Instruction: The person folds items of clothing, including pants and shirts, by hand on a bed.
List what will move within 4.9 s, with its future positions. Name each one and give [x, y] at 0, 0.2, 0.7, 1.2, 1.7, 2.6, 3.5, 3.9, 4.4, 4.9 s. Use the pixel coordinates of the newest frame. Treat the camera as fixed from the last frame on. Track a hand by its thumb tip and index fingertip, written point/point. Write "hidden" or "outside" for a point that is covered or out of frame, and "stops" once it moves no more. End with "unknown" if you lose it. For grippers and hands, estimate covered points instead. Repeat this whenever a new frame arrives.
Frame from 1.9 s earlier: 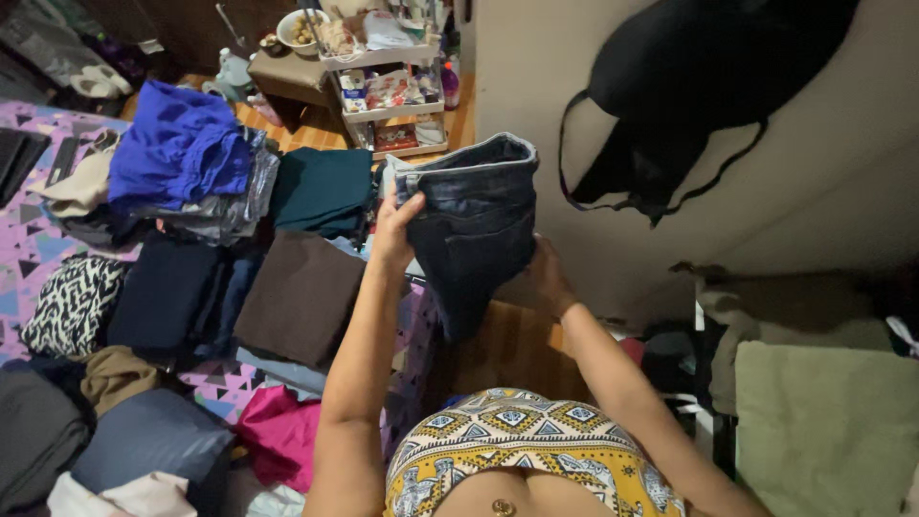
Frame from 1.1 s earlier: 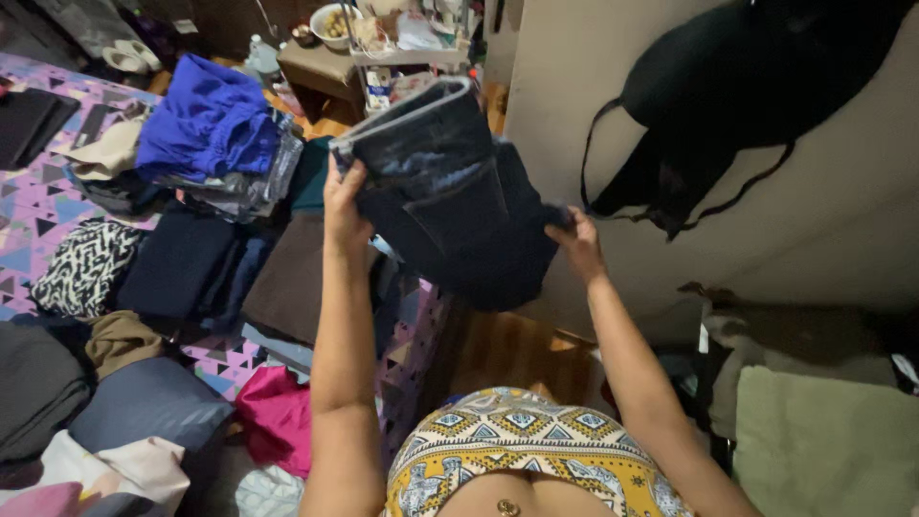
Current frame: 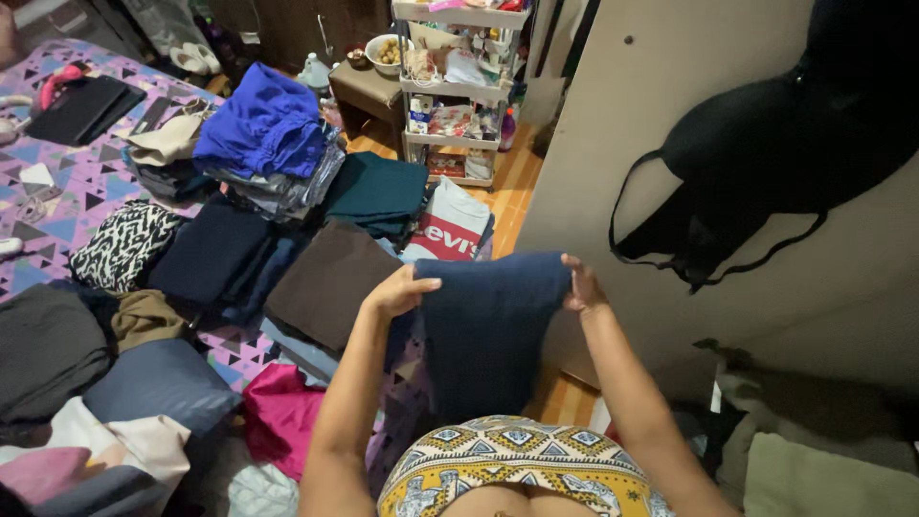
faded blue jeans: [488, 323] [487, 319] [498, 202] [492, 219] [479, 195] [451, 200] [271, 182] [330, 308] [317, 288] [307, 286]
left hand: [435, 281]/[447, 279] [444, 261]/[451, 263] [448, 163]/[456, 158] [447, 139]/[440, 126] [436, 135]/[439, 133] [387, 177]/[362, 158] [226, 222]/[163, 217] [339, 357]/[319, 342] [269, 300]/[242, 299] [357, 303]/[325, 281]
right hand: [569, 252]/[538, 261] [554, 251]/[538, 256] [579, 141]/[549, 152] [563, 106]/[552, 120] [541, 112]/[540, 122] [496, 112]/[515, 95] [342, 91]/[347, 80] [396, 271]/[394, 257] [322, 238]/[314, 213] [341, 245]/[323, 236]

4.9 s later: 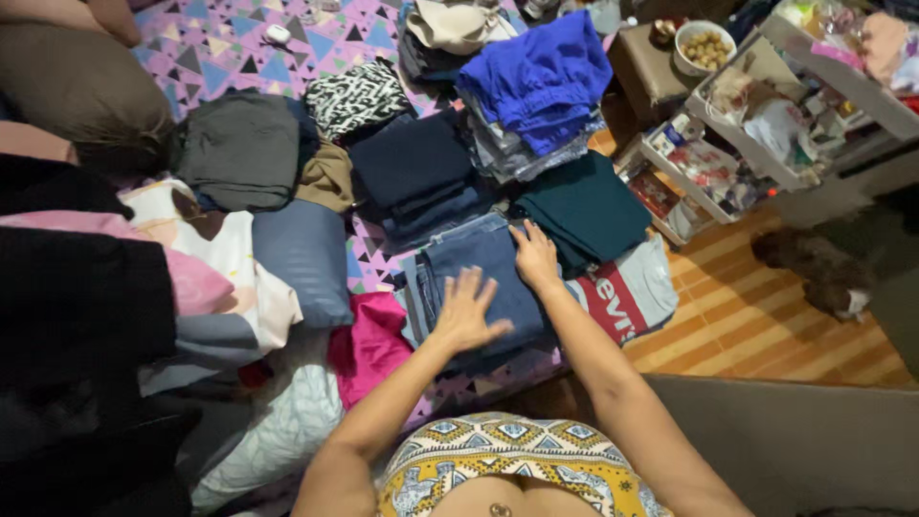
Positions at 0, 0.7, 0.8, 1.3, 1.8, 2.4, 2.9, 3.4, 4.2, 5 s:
faded blue jeans: [477, 280] [580, 185] [611, 179] [584, 207] [597, 209] stops
gray elastic-waist pants: [238, 151] [238, 151] [238, 151] [238, 151] [238, 151] [238, 151] [252, 143] [431, 186] [498, 237] [688, 364]
left hand: [506, 327]/[492, 282] [546, 211]/[564, 179] [594, 216]/[610, 179] [598, 265]/[583, 228] [496, 193]/[496, 185] [321, 202]/[290, 177] [296, 174]/[275, 159] [442, 252]/[446, 227] [464, 227]/[499, 222] [697, 387]/[692, 348]
right hand: [521, 247]/[512, 225] [614, 228]/[571, 215] [635, 209]/[595, 188] [648, 216]/[620, 214] [502, 187]/[498, 177] [388, 204]/[399, 171] [382, 202]/[401, 177] [435, 165]/[422, 163] [495, 223]/[513, 181] [710, 366]/[693, 350]

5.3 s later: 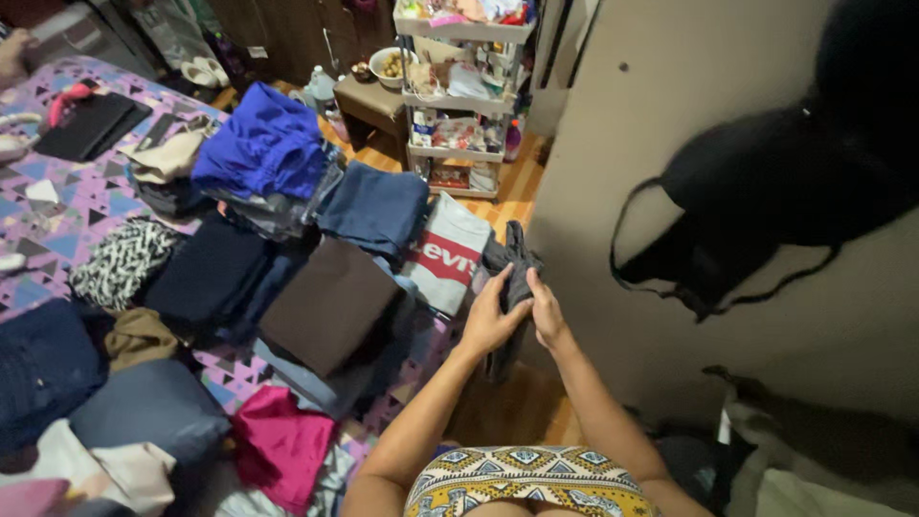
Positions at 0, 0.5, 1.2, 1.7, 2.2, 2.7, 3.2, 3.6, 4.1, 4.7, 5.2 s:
gray elastic-waist pants: [507, 280] [534, 324] [555, 308] [554, 336] [567, 320] [553, 309] [518, 324] [510, 315] [504, 303] [496, 313] [517, 363]
left hand: [529, 303]/[508, 264] [510, 302]/[507, 292] [447, 243]/[451, 234] [467, 245]/[475, 237] [547, 298]/[534, 275] [521, 268]/[512, 236] [489, 262]/[474, 229] [487, 265]/[472, 239] [430, 258]/[439, 231] [401, 250]/[406, 212] [450, 329]/[464, 317]
right hand: [533, 272]/[512, 270] [551, 301]/[548, 303] [650, 267]/[657, 264] [652, 264]/[643, 281] [588, 282]/[577, 270] [569, 306]/[557, 300] [549, 336]/[534, 333] [552, 328]/[531, 323] [578, 312]/[572, 292] [586, 282]/[579, 284] [576, 275]/[557, 280]

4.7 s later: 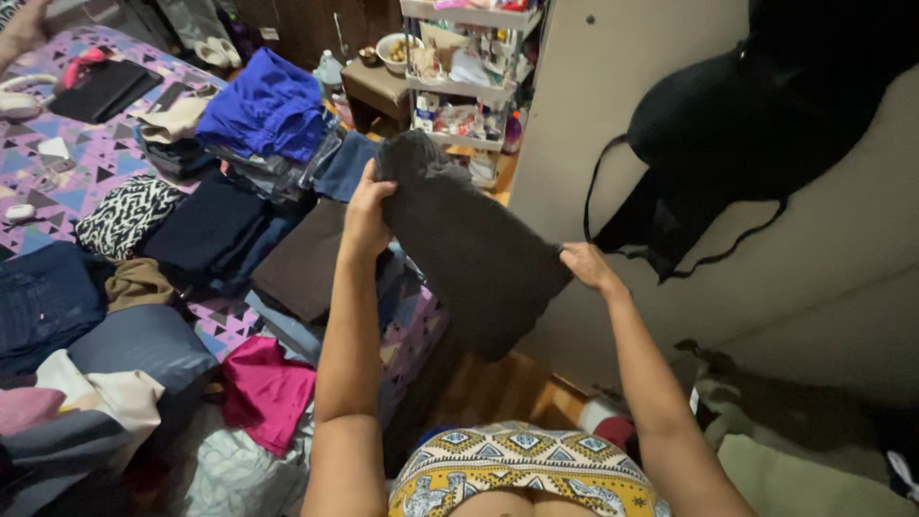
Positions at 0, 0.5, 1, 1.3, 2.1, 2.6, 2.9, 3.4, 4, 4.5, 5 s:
gray elastic-waist pants: [471, 251] [488, 303] [477, 285] [479, 230] [435, 199] [315, 173] [288, 214] [302, 247] [317, 273] [338, 252] [379, 156]
left hand: [387, 181]/[395, 148] [430, 274]/[445, 267] [441, 249]/[446, 242] [435, 198]/[437, 185] [383, 159]/[374, 156] [227, 133]/[206, 133] [232, 162]/[190, 143] [262, 239]/[245, 217] [289, 268]/[248, 257] [321, 237]/[322, 229] [352, 168]/[354, 166]
right hand: [563, 247]/[557, 250] [552, 235]/[535, 239] [535, 225]/[529, 235] [533, 179]/[526, 178] [483, 118]/[490, 124] [359, 62]/[369, 39] [302, 105]/[309, 99] [349, 180]/[347, 168] [355, 264]/[353, 220] [369, 240]/[384, 224] [398, 136]/[410, 118]

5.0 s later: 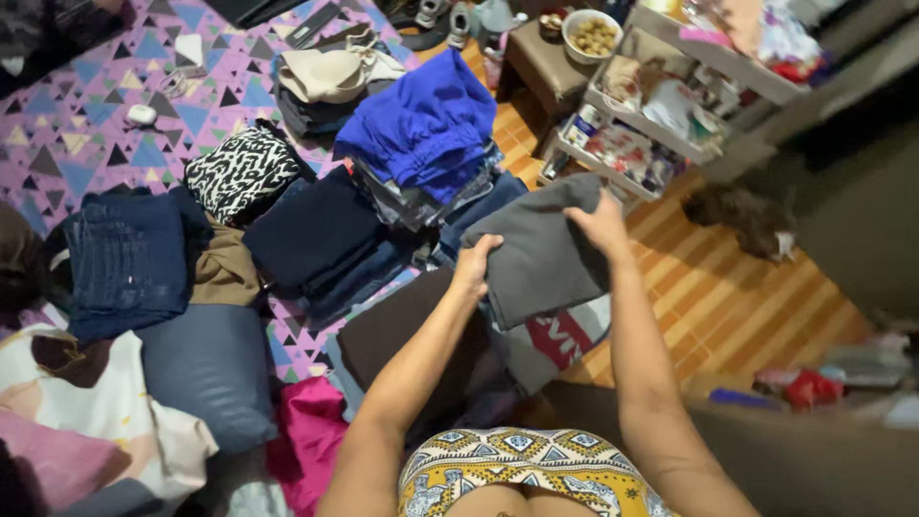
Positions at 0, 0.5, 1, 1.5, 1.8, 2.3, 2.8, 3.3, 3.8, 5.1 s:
gray elastic-waist pants: [543, 251] [521, 228] stops
dark blue jeans with small label: [132, 261] [132, 261] [132, 261] [132, 261] [137, 242] [223, 245] [488, 237] [572, 379] [573, 421] [677, 514]
left hand: [499, 238]/[500, 232] [481, 251]/[482, 230] [344, 269]/[337, 256] [176, 281]/[162, 289] [160, 275]/[167, 290] [246, 261]/[252, 254] [347, 322]/[409, 304] [544, 401]/[520, 345] [586, 414]/[590, 401] [643, 377]/[634, 359]
right hand: [567, 212]/[589, 188] [485, 235]/[497, 199] [350, 273]/[346, 236] [235, 311]/[222, 287] [234, 331]/[213, 311] [303, 198]/[253, 223] [545, 257]/[522, 238] [623, 379]/[596, 366] [604, 412]/[604, 381] outside

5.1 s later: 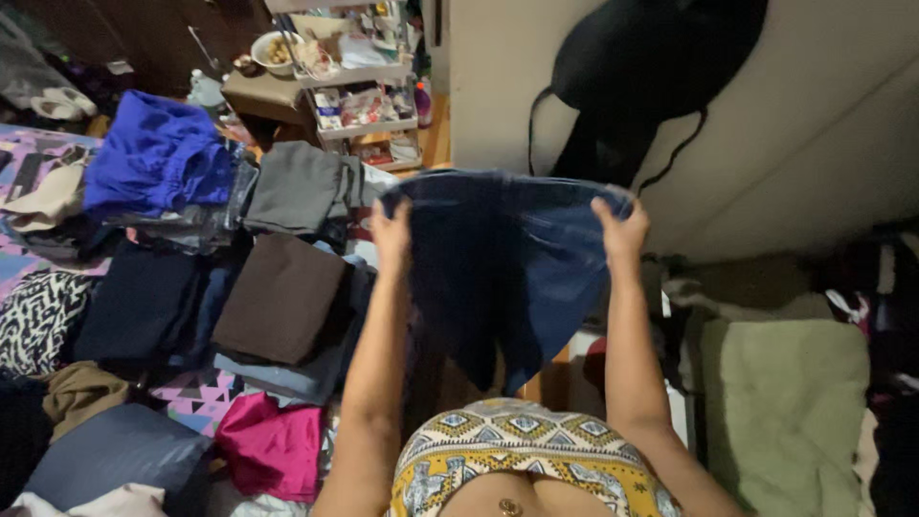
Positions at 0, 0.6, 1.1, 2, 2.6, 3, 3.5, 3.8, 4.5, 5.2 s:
dark blue jeans with small label: [505, 266] [501, 239] [473, 236] [444, 239] [451, 303] [433, 295] [440, 265] [423, 220] [358, 226] [241, 254]
left hand: [413, 200]/[406, 197] [472, 206]/[463, 198] [424, 163]/[429, 155] [368, 154]/[386, 154] [379, 271]/[397, 257] [370, 263]/[384, 258] [357, 225]/[365, 221] [367, 202]/[370, 198] [286, 219]/[267, 221] [113, 266]/[71, 262]
right hand: [587, 203]/[601, 191] [524, 210]/[535, 210] [527, 222]/[541, 194] [491, 234]/[498, 230] [501, 215]/[486, 224] [493, 220]/[477, 230] [480, 189]/[475, 187] [475, 156]/[465, 154] [395, 141]/[412, 131] [188, 148]/[167, 115]

